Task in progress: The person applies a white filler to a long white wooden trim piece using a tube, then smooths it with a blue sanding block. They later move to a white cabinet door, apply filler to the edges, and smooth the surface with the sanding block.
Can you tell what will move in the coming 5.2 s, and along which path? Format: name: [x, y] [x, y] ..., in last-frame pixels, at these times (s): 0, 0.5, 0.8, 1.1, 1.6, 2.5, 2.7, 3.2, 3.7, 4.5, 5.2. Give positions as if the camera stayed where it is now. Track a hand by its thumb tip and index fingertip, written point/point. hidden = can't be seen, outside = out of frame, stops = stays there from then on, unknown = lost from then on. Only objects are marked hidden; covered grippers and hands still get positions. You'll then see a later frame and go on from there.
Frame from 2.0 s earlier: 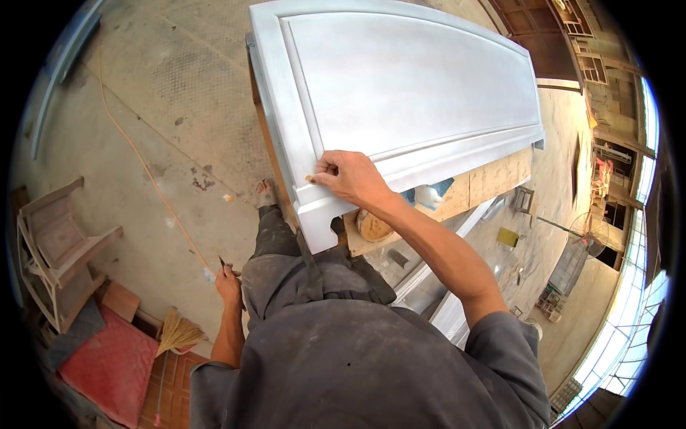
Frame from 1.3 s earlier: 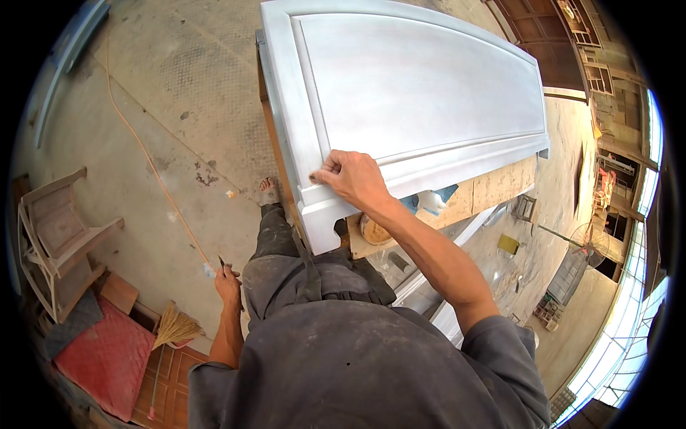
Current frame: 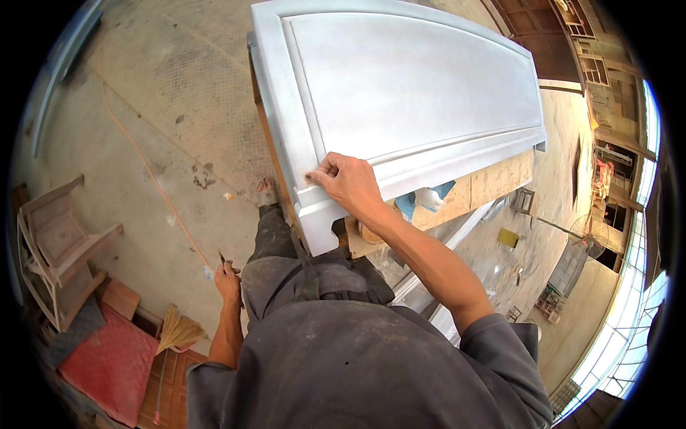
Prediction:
white glue squeeze bottle: [428, 198] [428, 198] [428, 198] [428, 198] [428, 198] [428, 198] [428, 196] [419, 185] [341, 159] [337, 157] [335, 157]
yellow utility knife: [223, 261] [223, 257] [223, 258] [223, 256] [221, 247] [261, 198] [267, 196] [276, 202] [280, 208] stops
left hand: [227, 261]/[232, 262] [227, 259]/[232, 259] [227, 259]/[232, 260] [227, 257]/[231, 258] [224, 250]/[230, 251] [272, 196]/[272, 189] [273, 196]/[271, 192] [278, 197]/[279, 192] [281, 203]/[280, 199] stops
right hand: [311, 173]/[325, 175] [305, 158]/[320, 162] [312, 169]/[327, 169] [295, 181]/[320, 180] [305, 174]/[331, 178] [426, 214]/[443, 197] [417, 203]/[426, 187] [413, 186]/[404, 166] [339, 162]/[330, 150] [334, 157]/[332, 146] [334, 157]/[332, 146]

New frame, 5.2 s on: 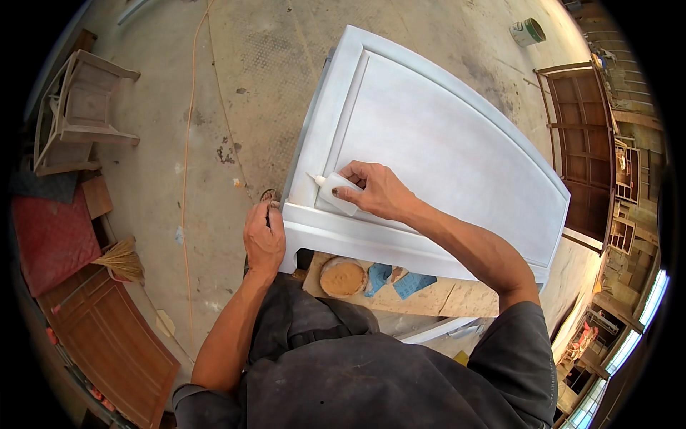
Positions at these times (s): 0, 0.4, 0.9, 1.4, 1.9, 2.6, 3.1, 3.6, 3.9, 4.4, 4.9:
white glue squeeze bottle: [338, 192] [336, 201] [336, 201] [336, 200] [344, 201] [338, 284] [348, 272] stops
yellow utility knife: [268, 216] [268, 215] [267, 216] [268, 215] [268, 214] [261, 203] [265, 204] [270, 207] stops
curled blue sandpaper piece: [377, 278] [377, 278] [377, 278] [377, 278] [377, 278] [377, 278] [375, 272] [401, 284] [383, 216] [325, 199] [320, 203]
right hand: [338, 193]/[343, 185] [336, 204]/[341, 195] [336, 205]/[340, 195] [335, 204]/[337, 190] [348, 205]/[346, 194] [342, 294]/[350, 279] [379, 284]/[397, 268] [403, 282]/[412, 277] [385, 207]/[385, 198] [321, 186]/[321, 178] [309, 193]/[316, 179]

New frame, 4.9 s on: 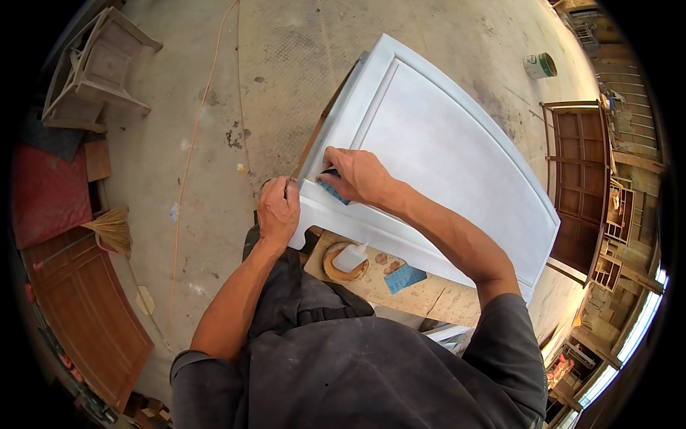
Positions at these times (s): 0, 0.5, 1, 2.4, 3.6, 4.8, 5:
yellow utility knife: [286, 189] [286, 189] [286, 191] [287, 189] [211, 220] [287, 57] [327, 42]
curled blue sandpaper piece: [334, 188] [340, 177] [350, 164] [388, 238] [296, 265] [313, 57] [345, 47]
left hand: [291, 184]/[291, 185] [291, 185]/[291, 185] [291, 185]/[290, 187] [291, 183]/[292, 183] [235, 207]/[248, 219] [308, 40]/[312, 52] [348, 25]/[345, 42]
right hand: [325, 178]/[333, 165] [330, 168]/[341, 159] [335, 155]/[349, 149] [387, 223]/[395, 221] [310, 275]/[315, 270] [277, 59]/[270, 55] [319, 41]/[310, 34]

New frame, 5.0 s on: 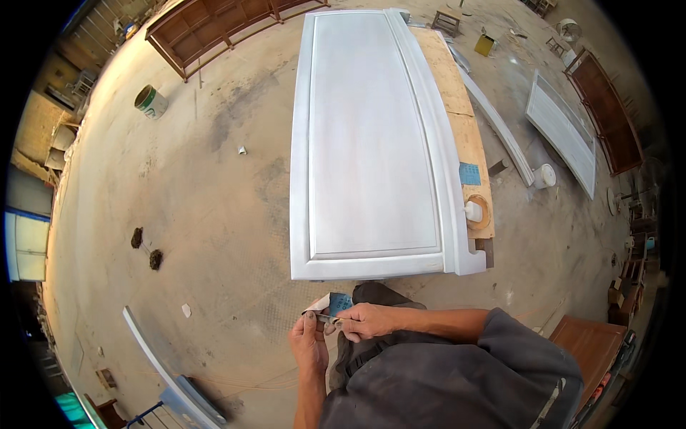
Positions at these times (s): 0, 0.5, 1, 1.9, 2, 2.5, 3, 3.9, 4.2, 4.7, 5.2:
yellow utility knife: [332, 319] [361, 300] [388, 282] [403, 276] [402, 274] [400, 272] [400, 271] [399, 270] [401, 271] [415, 271] [408, 272]
curled blue sandpaper piece: [331, 305] [308, 226] [351, 260] [432, 116] stops
left hand: [309, 314]/[318, 305] [309, 247]/[310, 232] [333, 288]/[345, 275] [430, 136]/[440, 121] stops
right hand: [339, 325]/[332, 333] [358, 258]/[345, 259] [383, 291]/[380, 277] [380, 280]/[402, 279] [379, 277]/[402, 277] [379, 272]/[404, 272] [377, 271]/[403, 270] [375, 270]/[404, 271] [381, 270]/[407, 270] [393, 271]/[416, 270] [390, 271]/[412, 270]

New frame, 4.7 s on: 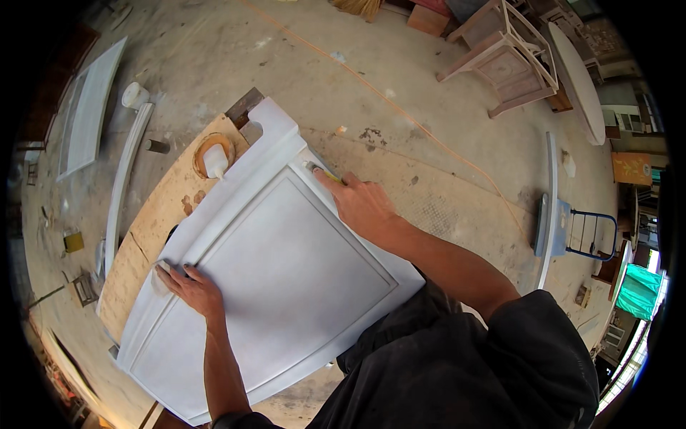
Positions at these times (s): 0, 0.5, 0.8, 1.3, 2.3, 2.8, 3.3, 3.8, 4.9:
yellow utility knife: [325, 174] [331, 181] [330, 180] [319, 167] [317, 164] [335, 190] stops
right hand: [342, 197]/[323, 174] [345, 200]/[326, 179] [344, 198]/[325, 176] [338, 193]/[319, 168] [332, 189]/[314, 164] [354, 213]/[332, 184] [355, 213]/[331, 184] [355, 209]/[336, 186] [354, 206]/[334, 185]

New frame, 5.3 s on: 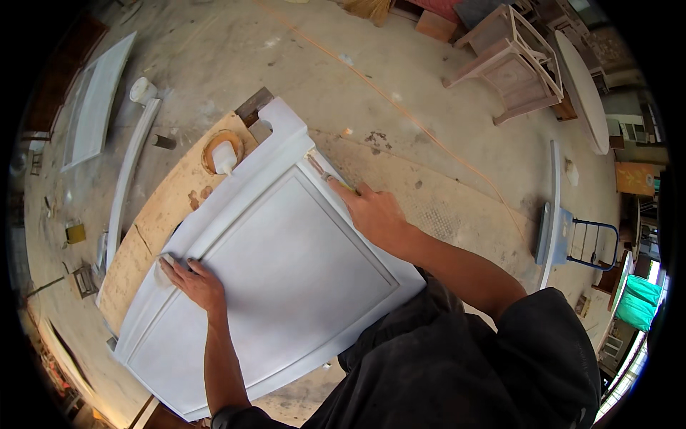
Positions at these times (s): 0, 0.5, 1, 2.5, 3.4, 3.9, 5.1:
yellow utility knife: [337, 181] [339, 183] [344, 189] [411, 250] [424, 226] [445, 239] [413, 237]
curled blue sandpaper piece: [165, 268] [166, 265] [165, 266] [152, 230] hidden hidden hidden
flat blue sandpaper piece: hidden hidden hidden [186, 213] [422, 277] [426, 265] [317, 209]
left hand: [190, 260]/[170, 256] [190, 258]/[170, 254] [190, 259]/[172, 255] [182, 219]/[185, 211] [416, 265]/[419, 263] [418, 259]/[409, 251] [320, 222]/[317, 187]
right hand: [353, 201]/[334, 176] [360, 206]/[338, 180] [363, 211]/[342, 185] [409, 256]/[402, 242] [424, 243]/[408, 241] [436, 255]/[437, 252] [408, 240]/[414, 236]

